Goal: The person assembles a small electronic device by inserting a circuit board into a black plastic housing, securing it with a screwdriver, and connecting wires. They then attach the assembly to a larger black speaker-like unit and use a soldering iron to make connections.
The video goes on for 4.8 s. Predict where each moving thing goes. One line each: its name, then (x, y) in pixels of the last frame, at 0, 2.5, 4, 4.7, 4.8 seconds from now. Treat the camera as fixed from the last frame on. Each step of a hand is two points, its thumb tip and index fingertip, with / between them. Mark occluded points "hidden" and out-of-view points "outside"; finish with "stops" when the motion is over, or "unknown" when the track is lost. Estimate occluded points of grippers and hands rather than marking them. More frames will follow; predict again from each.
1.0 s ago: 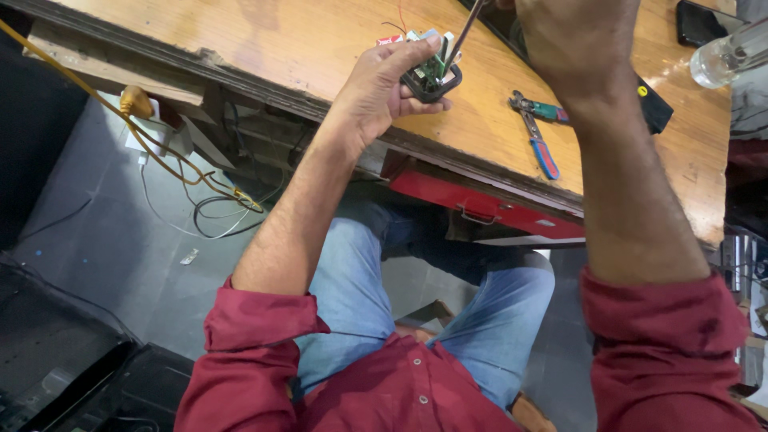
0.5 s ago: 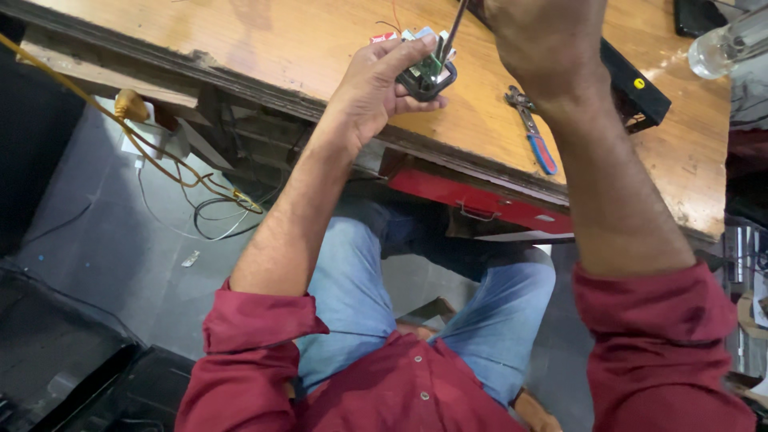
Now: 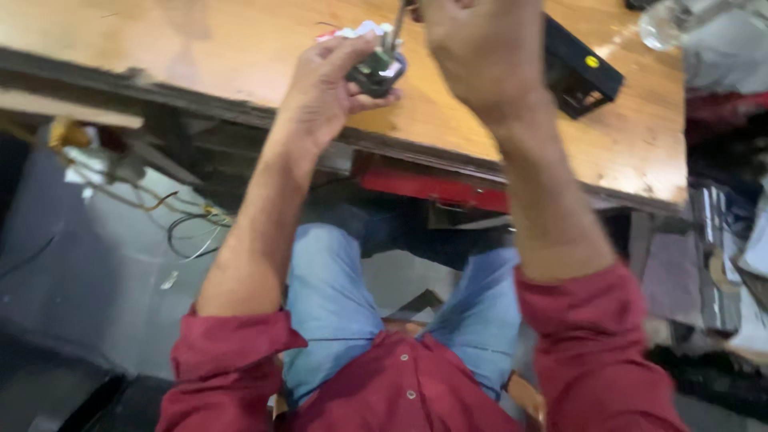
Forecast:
yellow-handled screwdriver: (398, 20) hidden (408, 28) stops

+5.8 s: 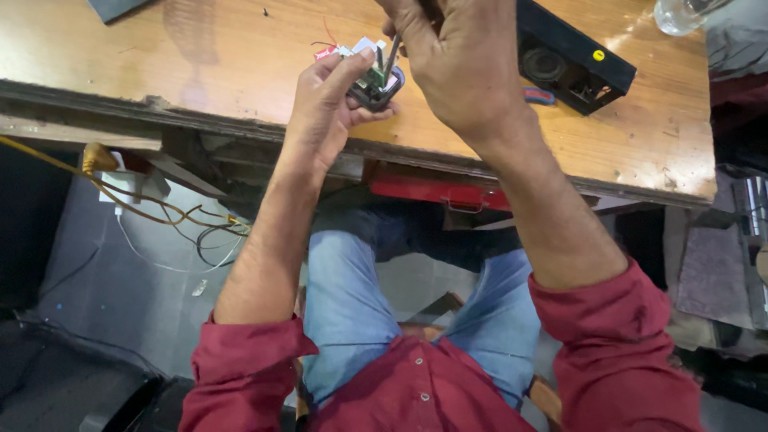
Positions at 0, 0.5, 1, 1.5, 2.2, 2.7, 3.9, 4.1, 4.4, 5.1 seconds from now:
green circuit board in black plastic housing: (376, 80) (374, 80) (377, 80) (381, 83) (404, 81) (602, 141) (683, 135) (684, 133) (689, 128) (708, 118)
yellow-handled screwdriver: (396, 42) (410, 8) (425, 3) (419, 1) (748, 78) (711, 93) outside stops
left hand: (362, 54)/(372, 65) (365, 53)/(374, 63) (366, 53)/(375, 66) (372, 59)/(381, 56) (393, 78)/(398, 46) (596, 133)/(597, 110) (671, 124)/(675, 103) (677, 128)/(675, 105) (684, 134)/(683, 113) (695, 138)/(686, 129)
right hand: outside/(388, 7) outside/(387, 23) (405, 3)/(397, 21) (388, 4)/(395, 15) (712, 132)/(712, 134) (687, 121)/(701, 124) (670, 163)/(727, 116) (684, 156)/(715, 117) (712, 144)/(685, 129) (730, 132)/(715, 114)

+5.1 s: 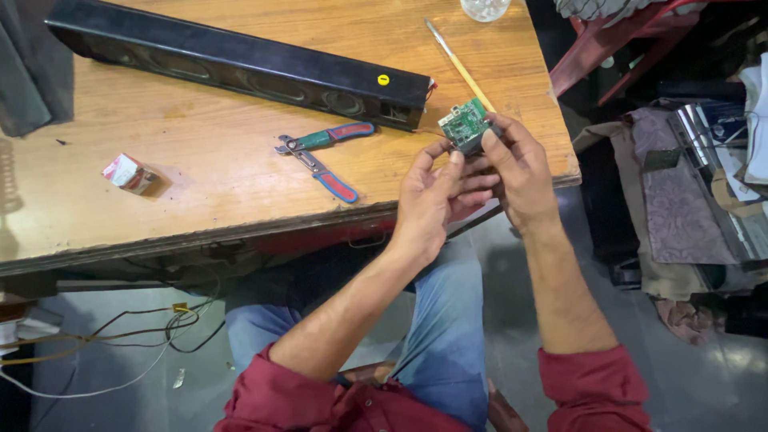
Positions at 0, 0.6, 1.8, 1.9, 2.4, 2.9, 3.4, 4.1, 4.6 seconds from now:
green circuit board in black plastic housing: (468, 127) (470, 129) (463, 143) (467, 143) (470, 131) (466, 130) (468, 131) (470, 126) (468, 125)
red and blue handled wire stripper: (318, 151) (318, 151) (318, 151) (318, 151) (318, 151) (318, 151) (341, 149) (256, 140) (256, 140)
left hand: (453, 155)/(458, 142) (405, 162)/(402, 137) (439, 147)/(438, 120) (440, 147)/(440, 121) (411, 135)/(414, 106) (391, 127)/(391, 44) (338, 160)/(332, 139) (386, 127)/(386, 124) (404, 115)/(407, 116)
right hand: (490, 136)/(482, 117) (485, 142)/(489, 97) (470, 179)/(509, 114) (469, 175)/(501, 105) (459, 167)/(492, 101) (453, 170)/(490, 103) (457, 169)/(499, 99) (463, 160)/(489, 95) (463, 103)/(467, 93)

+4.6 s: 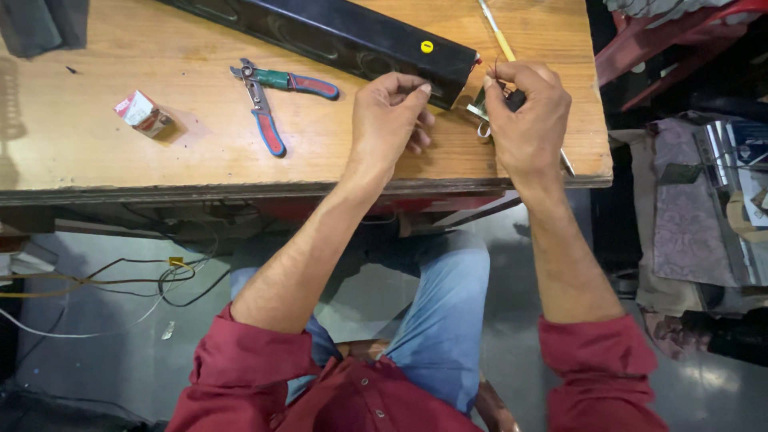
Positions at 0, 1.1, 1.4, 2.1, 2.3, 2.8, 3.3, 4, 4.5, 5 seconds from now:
green circuit board in black plastic housing: (491, 104) (484, 90) (480, 92) (482, 97) (480, 98) (486, 102) (495, 106) (499, 115) (486, 121) (464, 128)
left hand: (426, 86)/(429, 88) (454, 117)/(457, 109) (460, 119)/(464, 103) (448, 113)/(456, 103) (441, 112)/(449, 99) (441, 110)/(450, 99) (426, 110)/(432, 93) (417, 95)/(422, 87) (429, 83)/(433, 84) (419, 81)/(419, 80)
right hand: (490, 80)/(495, 70) (515, 59)/(507, 45) (491, 77)/(490, 55) (496, 67)/(498, 64) (494, 71)/(495, 63) (492, 77)/(494, 63) (498, 75)/(500, 69) (491, 81)/(488, 79) (482, 88)/(473, 83) (469, 97)/(459, 90)

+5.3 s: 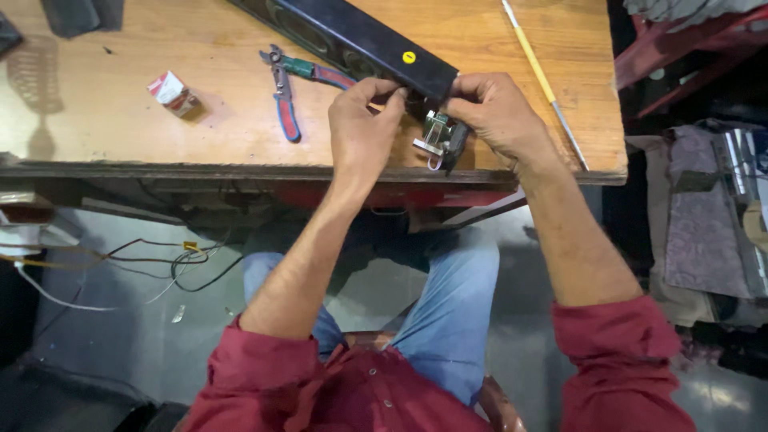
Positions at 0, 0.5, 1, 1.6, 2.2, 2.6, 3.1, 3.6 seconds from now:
green circuit board in black plastic housing: (442, 140) (440, 140) (442, 137) (439, 136) (387, 158) (329, 209) (361, 311) (361, 311)
long black soundbar speaker: (326, 26) (343, 39) (343, 39) (343, 39) (320, 47) (299, 76) (328, 112) hidden
left hand: (402, 90)/(401, 89) (394, 103)/(400, 87) (401, 100)/(416, 90) (402, 98)/(415, 85) (384, 112)/(386, 123) (331, 138)/(333, 140) (324, 149)/(328, 146) (193, 298)/(193, 289)
right hand: (443, 105)/(433, 100) (448, 111)/(444, 87) (451, 108)/(441, 95) (441, 105)/(434, 99) (403, 130)/(395, 124) (358, 160)/(348, 151) (446, 183)/(437, 178) (521, 296)/(515, 291)

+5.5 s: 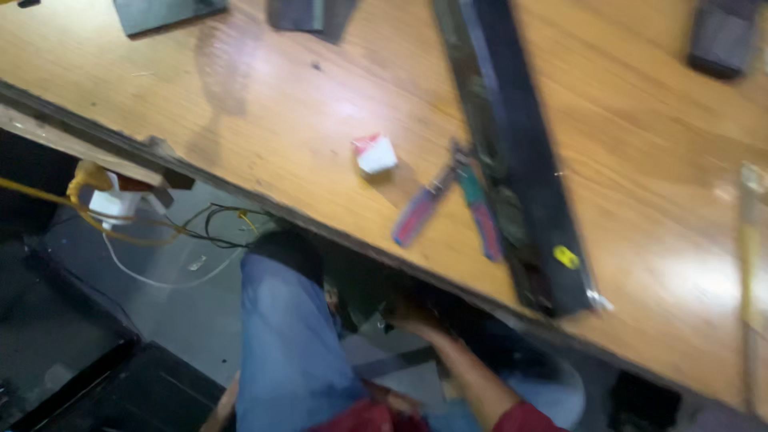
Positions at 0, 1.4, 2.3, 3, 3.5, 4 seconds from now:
green circuit board in black plastic housing: (386, 317) outside outside outside outside (741, 407)
left hand: (233, 409)/(221, 385) (556, 290)/(561, 241) (605, 357)/(652, 282) (586, 343)/(598, 295) (576, 327)/(576, 319) (578, 322)/(575, 312)
right hand: (382, 320)/(389, 304) (590, 333)/(730, 286) (599, 372)/(762, 345) (580, 344)/(684, 326) (567, 339)/(662, 325) (591, 332)/(683, 316)

